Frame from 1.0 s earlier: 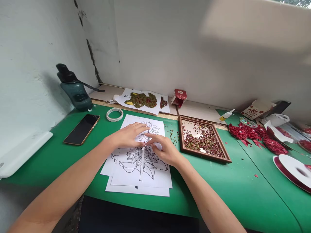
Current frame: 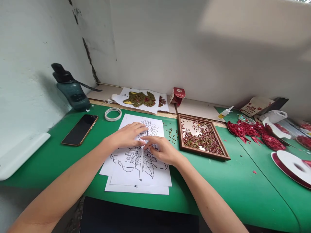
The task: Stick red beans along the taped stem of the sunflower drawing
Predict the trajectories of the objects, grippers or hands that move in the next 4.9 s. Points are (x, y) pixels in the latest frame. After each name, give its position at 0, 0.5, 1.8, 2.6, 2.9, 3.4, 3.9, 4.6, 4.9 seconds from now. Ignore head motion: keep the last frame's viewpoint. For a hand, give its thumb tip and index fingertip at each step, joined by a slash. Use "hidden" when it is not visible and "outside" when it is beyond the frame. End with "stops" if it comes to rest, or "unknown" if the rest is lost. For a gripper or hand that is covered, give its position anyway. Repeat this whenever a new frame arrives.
small red bean: hidden hidden (168, 132) (159, 135) (148, 142) (147, 143) stops
right hand: (153, 148)/(140, 139) (158, 138)/(149, 131) (172, 132)/(167, 121) (162, 135)/(155, 123) (152, 142)/(142, 130) (151, 142)/(142, 130) (150, 142)/(141, 130) stops

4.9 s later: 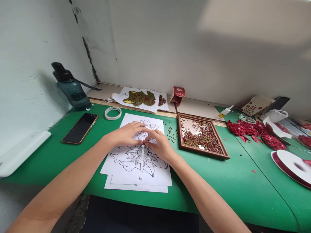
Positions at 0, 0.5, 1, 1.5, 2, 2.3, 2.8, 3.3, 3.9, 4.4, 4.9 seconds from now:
right hand: (147, 141)/(142, 130) (147, 144)/(141, 132) (147, 143)/(141, 134) (148, 143)/(141, 134) (148, 143)/(141, 136) (148, 143)/(141, 136) (149, 141)/(142, 134) (148, 142)/(142, 137) stops

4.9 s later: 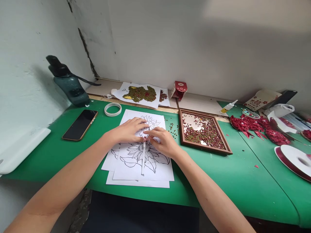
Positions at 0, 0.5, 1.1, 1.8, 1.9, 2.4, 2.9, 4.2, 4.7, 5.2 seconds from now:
right hand: (150, 137)/(143, 134) (153, 134)/(146, 130) (182, 125)/(180, 113) (176, 125)/(174, 113) (176, 125)/(174, 114) (175, 125)/(172, 115) (162, 126)/(163, 118) (168, 124)/(172, 114) (169, 123)/(173, 113) (169, 123)/(177, 111)

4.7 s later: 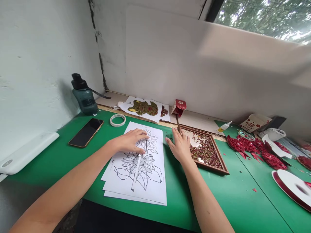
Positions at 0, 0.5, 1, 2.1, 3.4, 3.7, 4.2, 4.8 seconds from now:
left hand: (145, 154)/(150, 138) (145, 155)/(150, 139) (148, 154)/(152, 139) (143, 144)/(147, 144) (142, 158)/(143, 160) (141, 160)/(145, 160) (144, 158)/(144, 160) (143, 155)/(144, 157)
right hand: (168, 137)/(173, 128) (169, 137)/(176, 127) (169, 139)/(176, 127) (182, 144)/(179, 127) (179, 140)/(178, 128) stops

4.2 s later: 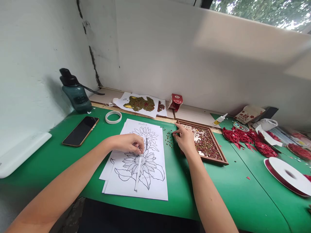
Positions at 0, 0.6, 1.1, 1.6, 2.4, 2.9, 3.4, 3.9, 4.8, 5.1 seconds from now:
left hand: (142, 153)/(142, 155) (140, 150)/(142, 152) (143, 150)/(149, 149) (140, 153)/(149, 148) (143, 153)/(147, 145) (143, 150)/(147, 145) (143, 156)/(148, 143) (141, 158)/(142, 145) stops
right hand: (175, 134)/(174, 123) (175, 133)/(174, 123) (175, 133)/(175, 123) (176, 132)/(175, 123) (175, 133)/(174, 123) (174, 133)/(171, 126) (155, 142)/(149, 139) (154, 141)/(147, 141) (141, 149)/(137, 148) (141, 149)/(136, 149)

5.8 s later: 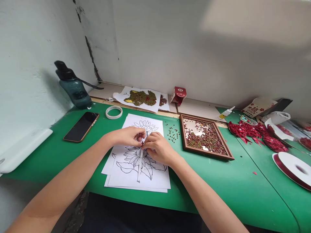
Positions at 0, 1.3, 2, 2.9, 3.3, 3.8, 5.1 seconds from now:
left hand: (140, 145)/(142, 141) (143, 153)/(141, 141) (142, 152)/(140, 142) (143, 143)/(139, 140) (146, 147)/(140, 140) stops
right hand: (150, 147)/(141, 151) (177, 128)/(174, 129) (144, 144)/(143, 146) (147, 144)/(145, 145) (151, 139)/(147, 141) (152, 138)/(146, 132) (168, 121)/(155, 121)

